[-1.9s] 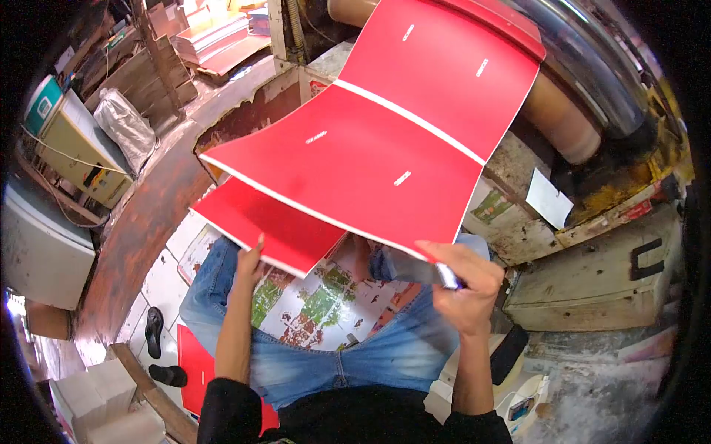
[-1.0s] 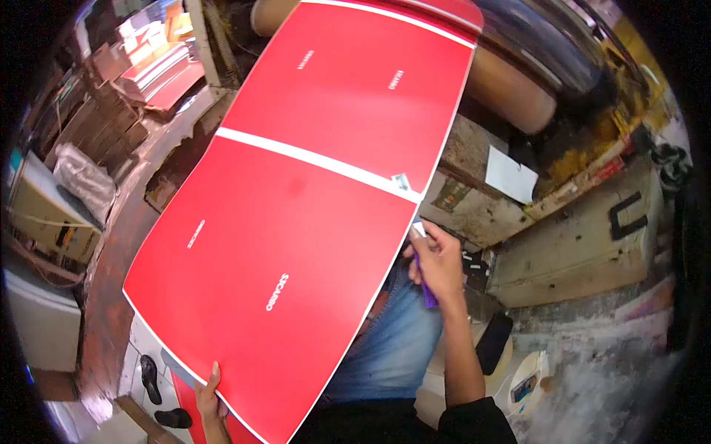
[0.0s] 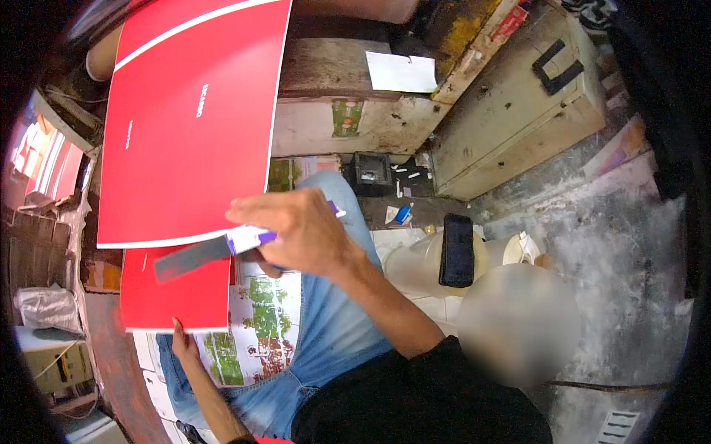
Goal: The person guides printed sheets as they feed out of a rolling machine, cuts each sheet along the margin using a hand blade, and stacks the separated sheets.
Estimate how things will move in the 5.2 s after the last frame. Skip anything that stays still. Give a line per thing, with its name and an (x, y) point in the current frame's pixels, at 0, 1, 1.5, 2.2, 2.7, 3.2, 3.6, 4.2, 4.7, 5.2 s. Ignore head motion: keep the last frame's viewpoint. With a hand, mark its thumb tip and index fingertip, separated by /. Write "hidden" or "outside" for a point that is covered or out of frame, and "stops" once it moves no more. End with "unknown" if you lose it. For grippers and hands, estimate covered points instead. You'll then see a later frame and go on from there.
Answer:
purple-handled blade: (244, 240) (277, 239) (305, 94) (265, 96) (267, 156) (247, 226) (272, 253) (331, 231) (342, 158) (322, 113)
red printed sheet: (176, 289) hidden hidden (154, 173) hidden hidden hidden hidden hidden hidden
red printed sheet: (183, 133) (180, 175) (175, 217) (179, 273) (177, 244) (143, 268) stops
red printed sheet: (161, 20) (161, 20) (161, 20) (140, 61) (138, 81) (190, 134) (155, 190) (171, 222) (177, 249) (186, 266)
left hand: (174, 319)/(176, 313) (204, 287)/(195, 276) (202, 330)/(196, 315) (199, 341)/(191, 334) (183, 261)/(178, 264) (161, 207)/(171, 193) (158, 243)/(159, 229) (160, 285)/(158, 272) (204, 348)/(196, 335) (211, 376)/(199, 363)
right hand: (262, 229)/(236, 211) (294, 245)/(274, 230) (292, 90)/(292, 93) (265, 96)/(248, 90) (285, 156)/(247, 138) (274, 218)/(246, 198) (289, 279)/(269, 241) (324, 246)/(321, 229) (338, 147)/(338, 137) (315, 97)/(309, 105)

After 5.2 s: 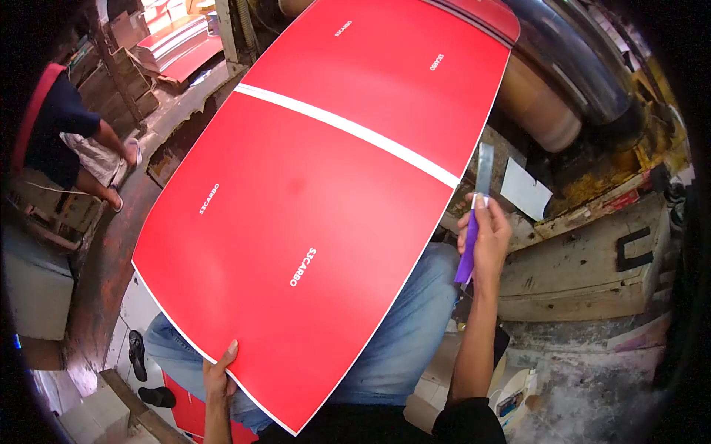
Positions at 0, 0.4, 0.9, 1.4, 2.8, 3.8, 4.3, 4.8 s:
purple-handled blade: (477, 211) (448, 221) (456, 149) (437, 168) (485, 136) (461, 146) (447, 122) (471, 107)
red printed sheet: (278, 244) (265, 260) (248, 256) (251, 202) hidden hidden hidden (343, 78)
red printed sheet: (383, 78) (383, 78) (362, 53) (365, 64) (343, 159) (315, 184) (310, 175) (293, 151)
red printed sheet: hidden hidden outside outside outside outside (444, 7) outside
left hand: (233, 346)/(223, 327) (221, 357)/(214, 341) (218, 352)/(204, 334) (236, 235)/(227, 229) (285, 254)/(272, 242) (263, 280)/(244, 268) (265, 280)/(251, 272) (250, 235)/(238, 233)
right hand: (481, 198)/(469, 197) (452, 215)/(439, 221) (449, 161)/(443, 147) (436, 177)/(425, 160) (491, 127)/(481, 131) (461, 142)/(455, 149) (456, 125)/(442, 107) (469, 115)/(455, 92)

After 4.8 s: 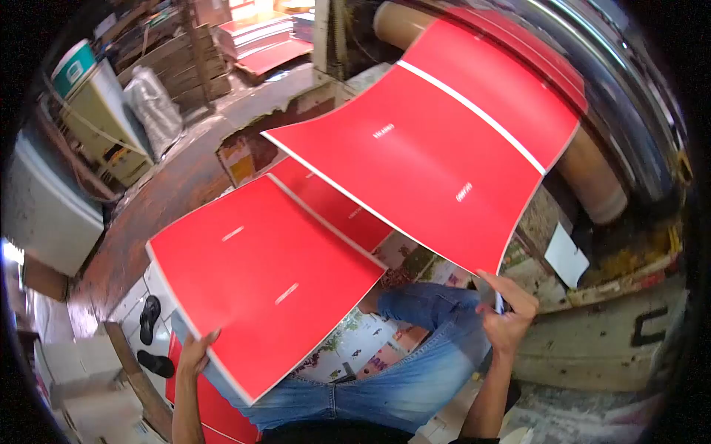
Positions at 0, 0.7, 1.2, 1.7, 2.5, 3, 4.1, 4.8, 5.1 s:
purple-handled blade: (498, 300) (398, 377) (461, 313) (514, 265) (502, 264) (477, 312) (476, 299) (526, 254) (557, 238)
red printed sheet: (261, 277) hidden hidden hidden (342, 167) hidden hidden hidden hidden
red printed sheet: (417, 166) (422, 185) (350, 228) (347, 252) (264, 260) (311, 210) hidden hidden hidden
red printed sheet: (500, 94) (500, 94) (500, 94) (500, 94) (441, 110) (403, 136) (335, 195) (336, 245) (321, 236)
left hand: (216, 329)/(211, 316) (309, 255)/(309, 244) (322, 319)/(315, 303) (279, 343)/(276, 320) (240, 338)/(230, 319) (318, 236)/(305, 234) (327, 290)/(334, 282) (261, 335)/(257, 318) (260, 342)/(260, 327)
right hand: (490, 307)/(486, 271) (408, 374)/(396, 344) (459, 326)/(455, 311) (518, 255)/(511, 250) (492, 258)/(491, 244) (475, 309)/(467, 289) (480, 304)/(479, 287) (529, 244)/(522, 239) (546, 242)/(558, 236)

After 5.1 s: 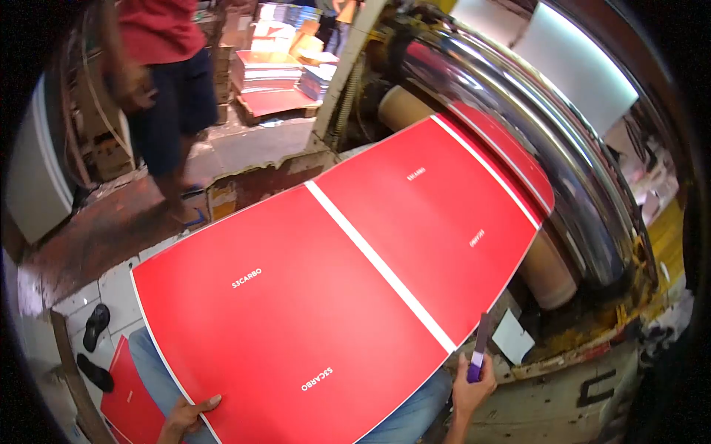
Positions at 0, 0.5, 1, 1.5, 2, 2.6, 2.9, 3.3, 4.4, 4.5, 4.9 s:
purple-handled blade: (478, 355) (445, 358) (476, 341) (467, 341) (525, 250) (527, 221) (523, 229) (529, 219) (507, 288) (501, 295) (490, 319)
red printed sheet: (283, 333) (256, 314) (268, 344) (232, 349) (220, 349) (180, 360) (78, 393) hidden (243, 332) stops
red printed sheet: (433, 222) (433, 222) (441, 216) (434, 224) (430, 224) (432, 213) (314, 208) (186, 261) hidden hidden hidden
red printed sheet: hidden (495, 159) (495, 159) (495, 159) (495, 159) (493, 152) (478, 154) (481, 147) (473, 169) (465, 172) (452, 186)
left hand: (217, 399)/(215, 385) (218, 411)/(214, 401) (194, 393)/(188, 374) (167, 397)/(164, 386) (157, 396)/(151, 384) (132, 426)/(121, 416) unknown
right hand: (467, 358)/(478, 354) (453, 352)/(448, 335) (468, 339)/(464, 340) (468, 341)/(466, 332) (527, 242)/(520, 242) (528, 231)/(526, 221) (522, 233)/(519, 223) (520, 233)/(515, 225) (504, 280)/(504, 262) (498, 287)/(498, 269) (485, 314)/(484, 293)

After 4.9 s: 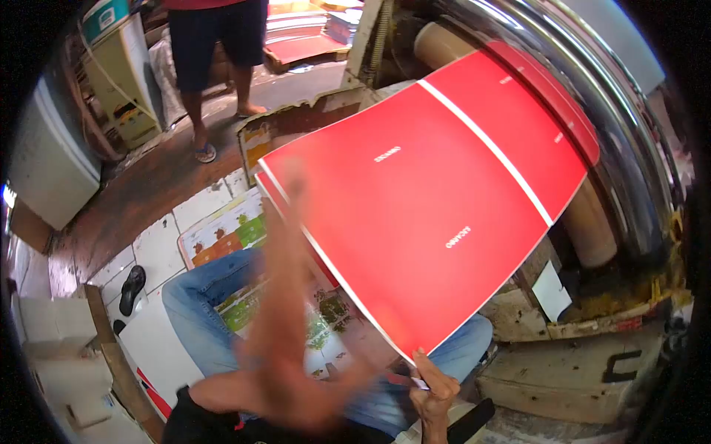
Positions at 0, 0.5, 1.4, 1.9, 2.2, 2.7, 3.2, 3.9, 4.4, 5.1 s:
purple-handled blade: (416, 382) (472, 330) (541, 249) (535, 279) (511, 309) (533, 350) (516, 414) (510, 411) (511, 425) (552, 279)
red printed sheet: (417, 211) (387, 230) (325, 231) (326, 222) (341, 208) (396, 269) stops
red printed sheet: (513, 131) (513, 131) (527, 174) (526, 176) (516, 181) (454, 186) (427, 176) (402, 191) (372, 198) (373, 233)
left hand: (354, 347)/(250, 280) (332, 299)/(324, 286) (262, 312)/(254, 292) (293, 251)/(288, 241) (324, 207)/(300, 198) (417, 211)/(418, 207) (383, 224)/(385, 219) (342, 244)/(344, 238) (308, 258)/(300, 246) (315, 283)/(304, 263)
right hand: (416, 372)/(419, 353) (477, 332)/(470, 327) (540, 249)/(543, 234) (529, 272)/(539, 251) (510, 301)/(520, 275) (520, 338)/(522, 335) (499, 406)/(508, 418) (495, 401)/(497, 418) (501, 412)/(498, 419) (554, 275)/(550, 268)

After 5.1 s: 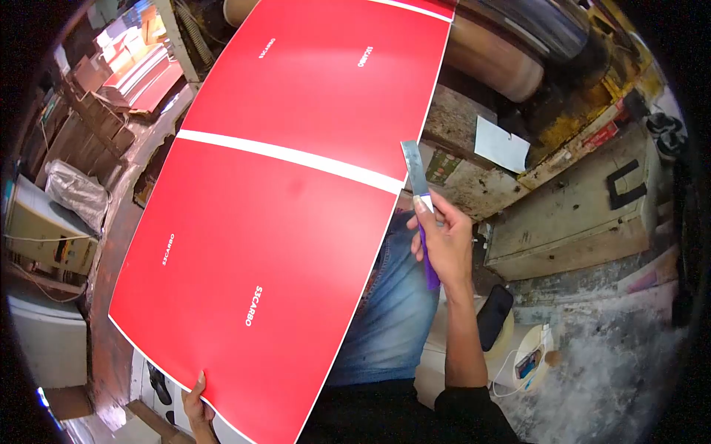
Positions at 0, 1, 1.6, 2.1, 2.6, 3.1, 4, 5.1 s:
purple-handled blade: (422, 211) (380, 282) (414, 224) (340, 343) (441, 154) (437, 169) (411, 187) (334, 312)
red printed sheet: (233, 277) (221, 329) (209, 252) hidden hidden hidden (234, 181) hidden
red printed sheet: (317, 78) (285, 113) (251, 128) (265, 176) (254, 217) (250, 251) (212, 315) hidden
red printed sheet: hidden outside outside outside outside outside (276, 64) (332, 124)
left hand: (200, 375)/(194, 358) (192, 413)/(184, 397) (195, 301)/(192, 292) (236, 283)/(233, 270) (227, 331)/(217, 315) (220, 356)/(212, 341) (194, 397)/(184, 385) (205, 242)/(229, 215)
right hand: (418, 209)/(416, 193) (389, 265)/(367, 246) (387, 209)/(376, 189) (335, 364)/(313, 329) (439, 141)/(434, 140) (436, 163)/(429, 166) (413, 183)/(395, 165) (352, 309)/(325, 277)

